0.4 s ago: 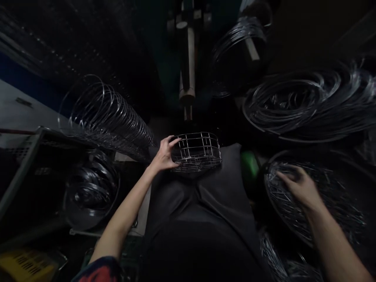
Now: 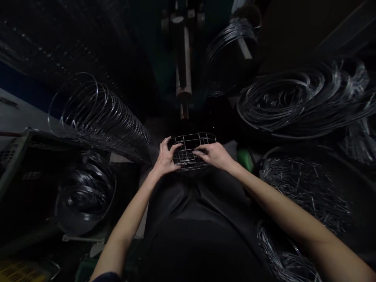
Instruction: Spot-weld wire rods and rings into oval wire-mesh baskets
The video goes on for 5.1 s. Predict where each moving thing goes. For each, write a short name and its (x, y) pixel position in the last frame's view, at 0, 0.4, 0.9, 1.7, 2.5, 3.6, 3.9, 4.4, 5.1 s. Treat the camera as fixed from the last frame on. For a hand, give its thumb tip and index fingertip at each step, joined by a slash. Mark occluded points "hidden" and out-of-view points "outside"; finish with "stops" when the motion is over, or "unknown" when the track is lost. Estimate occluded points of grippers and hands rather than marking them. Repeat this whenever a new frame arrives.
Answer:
oval wire-mesh basket: (193, 152) (193, 151) (189, 139) (189, 132) (184, 124) (187, 133) (188, 136) (189, 132) (188, 135)
short wire rod: (193, 154) (190, 154) (186, 144) (185, 131) (189, 120) hidden hidden hidden hidden
left hand: (181, 164)/(181, 144) (181, 164)/(182, 142) (180, 153)/(176, 130) (176, 145)/(175, 121) (174, 132)/(172, 108) unknown
right hand: (194, 154)/(194, 152) (194, 160)/(189, 153) (191, 149)/(185, 144) (189, 138)/(183, 133) (190, 121)/(190, 120) (184, 142)/(182, 136) (184, 139)/(182, 137) (189, 140)/(183, 136) (190, 138)/(183, 134)

